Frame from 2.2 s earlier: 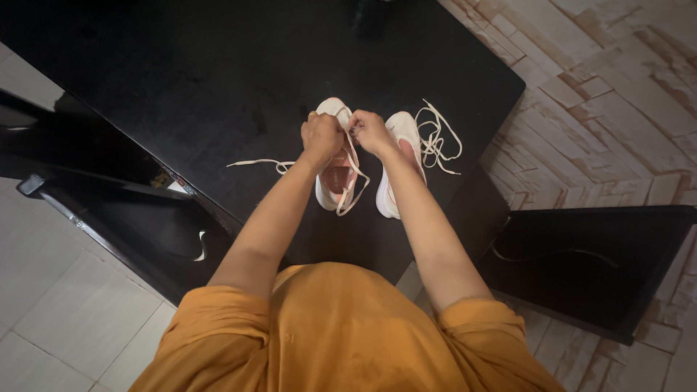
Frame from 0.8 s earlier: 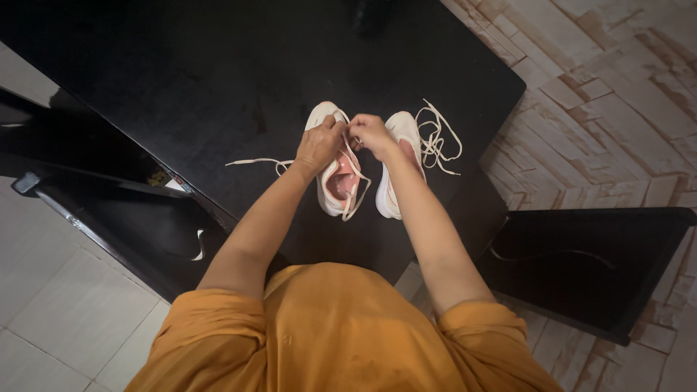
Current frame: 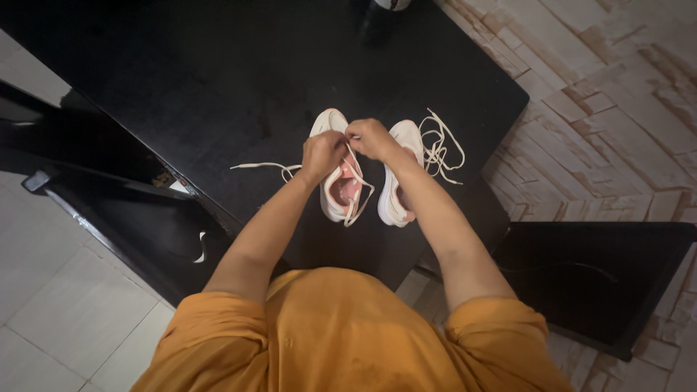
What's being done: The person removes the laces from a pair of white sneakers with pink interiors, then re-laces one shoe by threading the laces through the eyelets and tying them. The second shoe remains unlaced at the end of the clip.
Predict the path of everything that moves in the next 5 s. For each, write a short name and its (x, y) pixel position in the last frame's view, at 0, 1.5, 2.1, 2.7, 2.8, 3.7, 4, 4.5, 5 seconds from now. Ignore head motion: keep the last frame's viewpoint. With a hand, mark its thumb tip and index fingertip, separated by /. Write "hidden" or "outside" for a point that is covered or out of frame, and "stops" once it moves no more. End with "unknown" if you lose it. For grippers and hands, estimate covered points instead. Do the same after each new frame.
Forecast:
left hand: (344, 144)/(346, 139) (345, 152)/(335, 151) (345, 151)/(338, 150) (342, 152)/(339, 147) (340, 148)/(339, 145) (319, 118)/(320, 111) (335, 107)/(338, 103) (336, 133)/(334, 128) (343, 147)/(342, 145)
right hand: (349, 142)/(347, 137) (349, 142)/(348, 141) (355, 138)/(353, 129) (360, 143)/(360, 125) (357, 149)/(358, 138) (353, 141)/(354, 141) (354, 132)/(353, 131) (350, 151)/(355, 146) (356, 147)/(354, 144)

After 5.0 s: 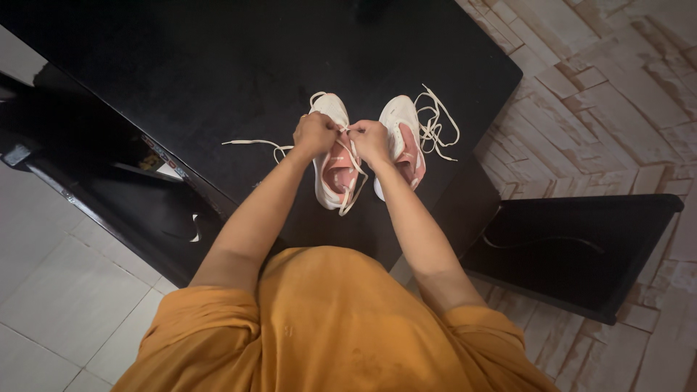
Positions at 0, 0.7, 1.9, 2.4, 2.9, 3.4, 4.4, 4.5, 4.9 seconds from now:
white shoelace: (340, 135) (338, 134) (334, 137) (330, 132) (331, 139) (351, 108) (371, 90) (369, 88) (397, 62)
left hand: (337, 132)/(336, 130) (329, 141)/(331, 139) (336, 132)/(326, 136) (323, 101)/(325, 98) (332, 157)/(314, 158) (358, 59)/(357, 61) unknown
right hand: (351, 132)/(349, 129) (352, 128)/(350, 128) (347, 128)/(345, 126) (341, 131)/(341, 129) (355, 162)/(354, 143) (379, 116)/(376, 101) outside outside outside

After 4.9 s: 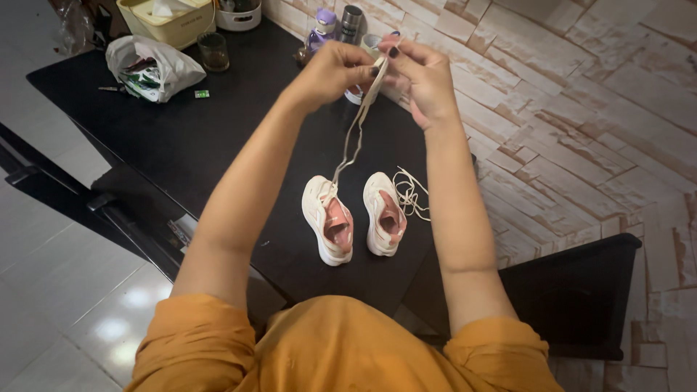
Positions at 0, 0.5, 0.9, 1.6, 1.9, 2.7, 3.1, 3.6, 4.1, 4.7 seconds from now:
white sneaker with pink interior: (329, 219) (329, 219) (329, 219) (327, 209) (325, 208) (322, 208) stops
white shoelace: (356, 125) (360, 150) (357, 145) (350, 184) (335, 188) (334, 188) (336, 189) (328, 188) (314, 199) (316, 192)
left hand: (376, 71)/(377, 74) (366, 97)/(366, 105) (372, 116)/(373, 110) (323, 196)/(321, 195) (316, 192)/(323, 189) (324, 196)/(316, 192) (324, 205)/(325, 202) (303, 184)/(297, 182) (313, 203)/(304, 202) (306, 202)/(304, 196)
right hand: (391, 53)/(383, 47) (386, 92)/(380, 91) (392, 78)/(390, 70) (379, 152)/(378, 148) (349, 187)/(346, 186) (335, 201)/(339, 205) (336, 199)/(338, 203) (337, 192)/(343, 194) (318, 198)/(313, 197) (327, 208)/(321, 202)

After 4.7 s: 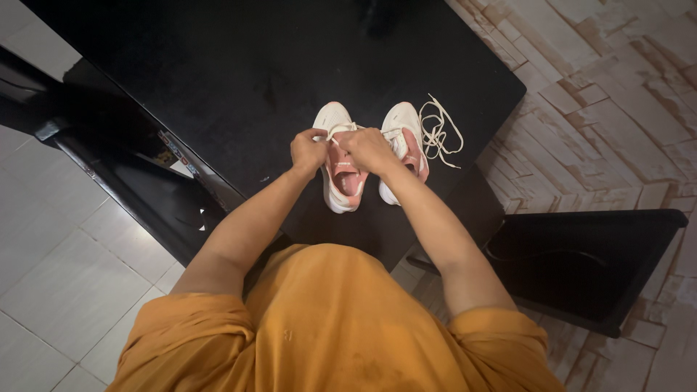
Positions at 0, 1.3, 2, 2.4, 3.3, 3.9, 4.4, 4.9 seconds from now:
white sneaker with pink interior: (341, 157) (349, 221) (349, 221) (349, 221) (349, 221) (348, 162) (347, 160) (347, 156)
white shoelace: (340, 132) hidden (420, 57) (402, 47) (379, 121) (372, 142) (353, 140) (348, 137)
left hand: (326, 142)/(326, 134) (383, 103)/(397, 78) outside outside (431, 31)/(444, 15) (349, 136)/(340, 124) (335, 132)/(333, 128) (338, 137)/(335, 132)

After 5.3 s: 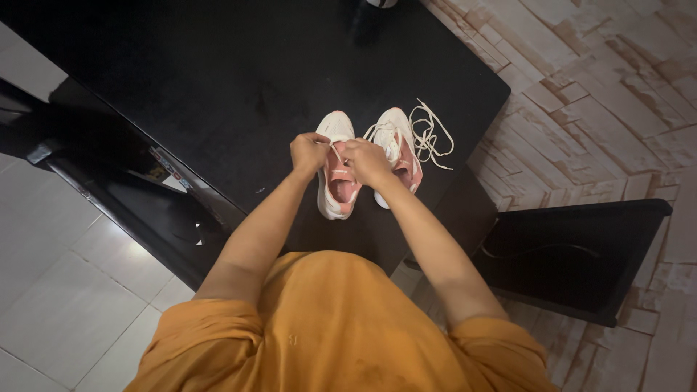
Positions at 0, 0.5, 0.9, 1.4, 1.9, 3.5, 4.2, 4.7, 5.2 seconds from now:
white sneaker with pink interior: (338, 167) (340, 168) (341, 168) (339, 165) (338, 160) (359, 227) stops
white shoelace: (338, 148) (353, 151) (353, 151) (347, 146) (334, 140) (414, 63) (416, 29) (389, 92) (374, 127)
left hand: (325, 145)/(327, 140) (345, 143)/(342, 138) (350, 140)/(351, 136) (327, 123)/(331, 118) (326, 142)/(322, 142) outside outside unknown
right hand: (349, 163)/(345, 161) (364, 142)/(361, 137) (353, 142)/(355, 139) (354, 140)/(352, 135) (346, 148)/(340, 145) outside outside unknown

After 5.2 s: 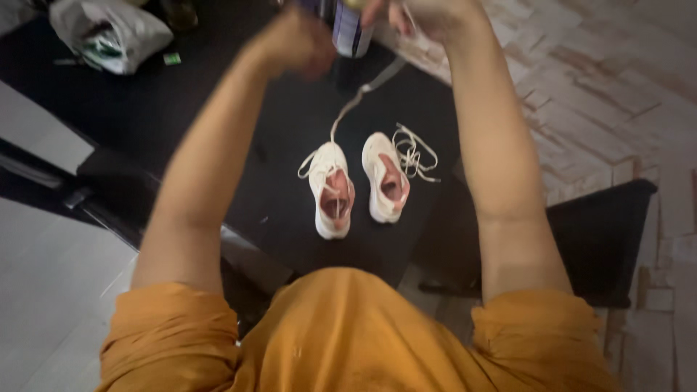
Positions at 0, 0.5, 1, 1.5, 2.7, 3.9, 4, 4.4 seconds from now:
white sneaker with pink interior: (331, 191) (328, 194) (324, 196) (324, 192) (321, 186) stops
white shoelace: (344, 152) (341, 175) (327, 179) (327, 179) (314, 165) stops
left hand: (322, 56)/(325, 57) (330, 166)/(334, 159) (320, 171)/(322, 166) (323, 164)/(322, 162) (302, 166)/(303, 161) (306, 174)/(304, 172) stops

